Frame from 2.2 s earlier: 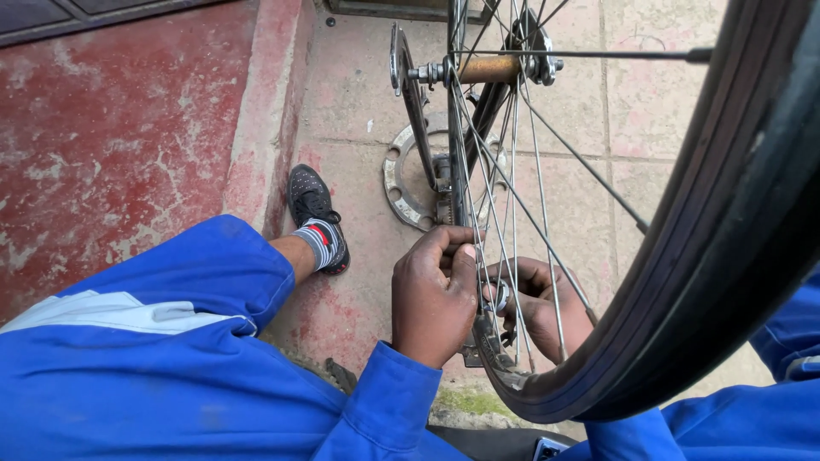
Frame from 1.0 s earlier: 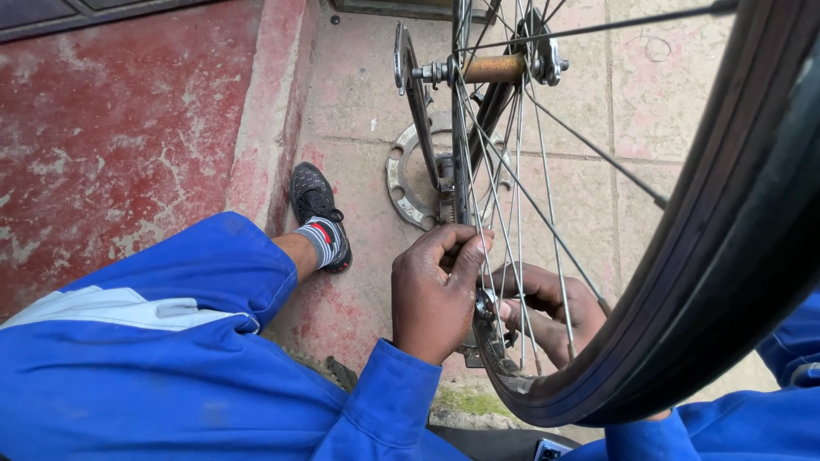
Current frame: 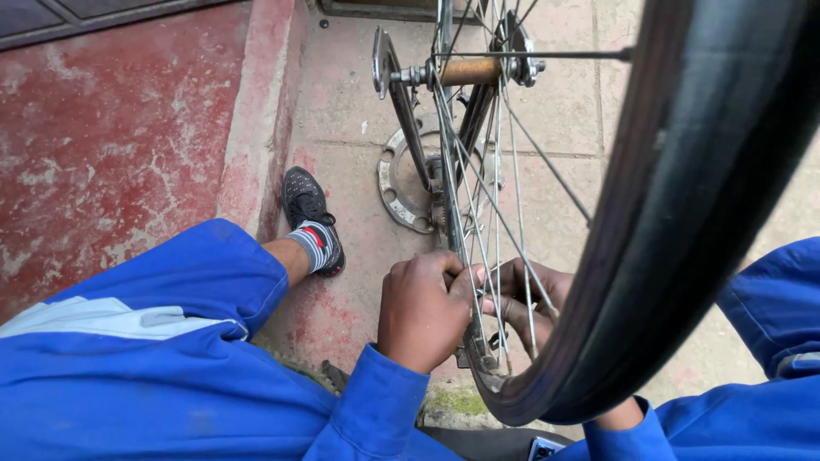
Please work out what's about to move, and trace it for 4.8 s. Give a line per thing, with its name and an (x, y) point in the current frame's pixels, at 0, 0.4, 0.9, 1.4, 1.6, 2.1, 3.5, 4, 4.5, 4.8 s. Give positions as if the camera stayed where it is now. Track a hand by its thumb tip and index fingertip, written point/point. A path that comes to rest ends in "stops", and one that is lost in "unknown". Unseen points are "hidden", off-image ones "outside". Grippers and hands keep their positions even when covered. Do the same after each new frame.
small round metal spoke wrench: (482, 300) (475, 297) (484, 304) (542, 267) (531, 271) (523, 282) (520, 286) stops
left hand: (472, 263)/(464, 289) (467, 252)/(463, 254) (476, 234)/(459, 224) (456, 247)/(455, 233) (469, 251)/(473, 244) (480, 265)/(482, 255) (454, 256)/(469, 250) (450, 251)/(444, 251) (443, 230)/(454, 231) (451, 235)/(460, 233)
right hand: (493, 307)/(496, 298) (490, 305)/(498, 281) (485, 307)/(490, 286) (556, 265)/(559, 241) (539, 271)/(540, 246) (529, 275)/(524, 258) (524, 276)/(521, 262) stops

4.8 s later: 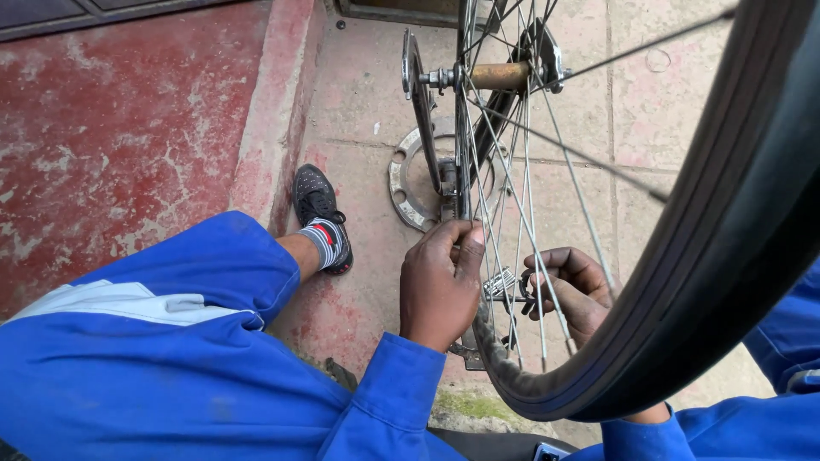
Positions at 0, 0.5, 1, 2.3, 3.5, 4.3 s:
small round metal spoke wrench: (530, 286) (518, 299) (516, 300) hidden hidden hidden
left hand: (473, 231)/(480, 230) (472, 246)/(482, 233) (477, 247)/(480, 236) (450, 214)/(475, 251) (473, 216)/(471, 230) (476, 228)/(481, 244)
right hand: (534, 275)/(532, 261) (524, 315)/(519, 300) (552, 278)/(525, 295) (521, 325)/(521, 300) (523, 322)/(509, 305) (523, 322)/(522, 300)

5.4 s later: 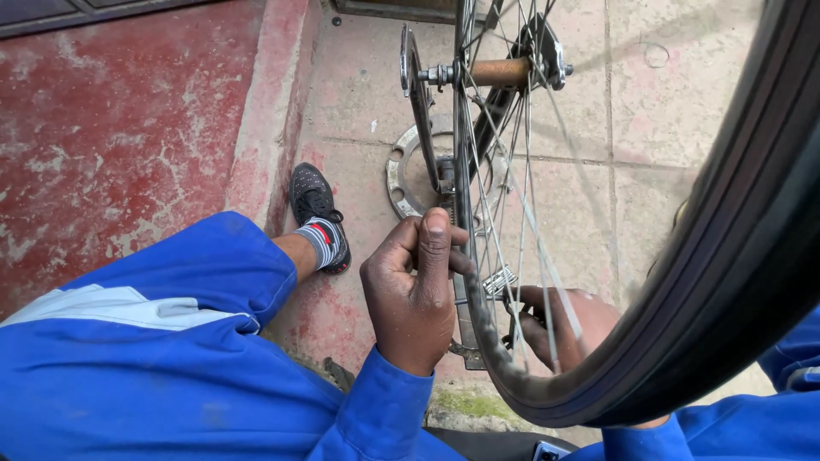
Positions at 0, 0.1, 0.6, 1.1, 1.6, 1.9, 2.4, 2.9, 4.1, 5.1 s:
left hand: (439, 217)/(463, 246) (440, 220)/(464, 245) (443, 220)/(455, 234) (450, 222)/(453, 231) (493, 239)/(481, 223) (504, 252)/(504, 239) (503, 273)/(514, 213) (508, 247)/(489, 212) (503, 281)/(536, 257) (481, 242)/(490, 246)
right hand: (523, 321)/(523, 297) (515, 321)/(516, 303) (514, 324)/(516, 299) (516, 324)/(510, 297) (524, 316)/(513, 295) (528, 328)/(519, 309) (527, 315)/(522, 303) (529, 346)/(525, 334) (558, 453)/(552, 423) (530, 326)/(516, 302)

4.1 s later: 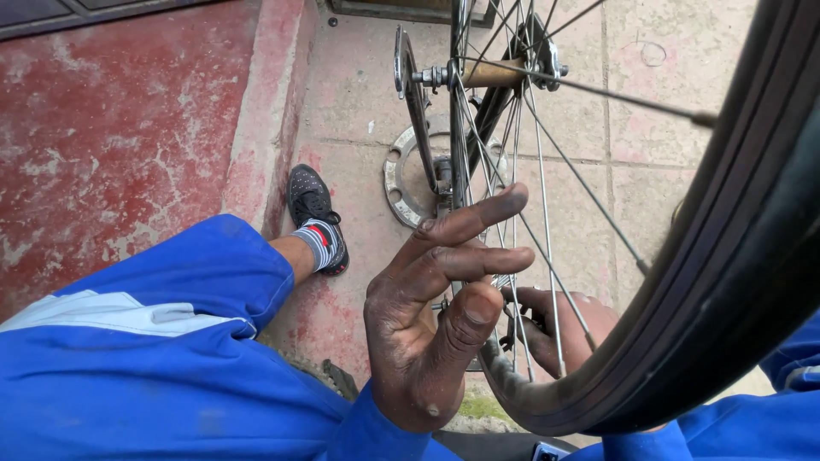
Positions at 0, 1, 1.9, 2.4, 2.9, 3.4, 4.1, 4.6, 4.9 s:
small round metal spoke wrench: hidden hidden (512, 311) (513, 287) (491, 303) (521, 277) (497, 293) (488, 307) (493, 300)
left hand: (495, 293)/(529, 268) (476, 248)/(487, 251) (460, 245)/(467, 233) (471, 254)/(472, 242) (477, 263)/(482, 254) (459, 244)/(456, 223) (470, 254)/(479, 255) (479, 263)/(478, 259) (480, 262)/(481, 259)
right hand: (557, 459)/(551, 429) (528, 331)/(514, 306) (520, 330)/(514, 304) (515, 288)/(513, 281) (495, 303)/(482, 295) (526, 279)/(524, 256) (505, 295)/(503, 274) (495, 307)/(487, 295) (503, 300)/(492, 283)

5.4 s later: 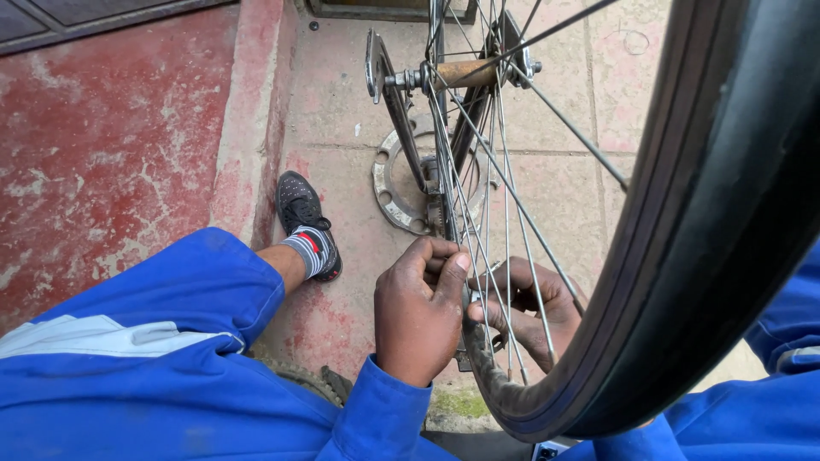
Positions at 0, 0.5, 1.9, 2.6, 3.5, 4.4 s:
small round metal spoke wrench: (473, 303) (476, 306) (478, 304) (475, 310) (500, 280) (488, 290)
left hand: (461, 264)/(460, 260) (461, 264)/(462, 261) (461, 263)/(461, 263) (460, 266)/(462, 262) (465, 264)/(465, 263) (465, 271)/(477, 262)
right hand: (472, 317)/(480, 307) (482, 307)/(469, 304) (491, 302)/(485, 298) (474, 332)/(478, 309) (508, 277)/(514, 260) (496, 296)/(494, 281)

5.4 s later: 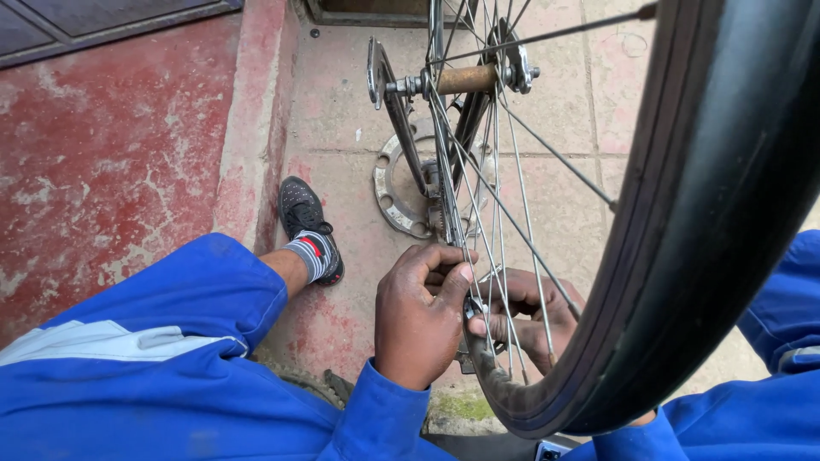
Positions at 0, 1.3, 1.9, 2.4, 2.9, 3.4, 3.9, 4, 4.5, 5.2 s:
small round metal spoke wrench: (473, 314) (528, 274) (498, 286) (478, 308) (477, 309) (475, 308) (478, 311) (480, 306) (471, 311) (476, 313)
left hand: (463, 278)/(470, 265) (453, 259)/(453, 246) (464, 279)/(465, 269) stops
right hand: (467, 329)/(476, 321) (512, 273)/(513, 253) (506, 289)/(504, 269) (492, 310)/(489, 286) (486, 313)/(484, 293) (471, 324)/(480, 319) (494, 322)/(480, 301) (484, 315)/(484, 310) (478, 327)/(470, 316) (477, 323)/(480, 327)

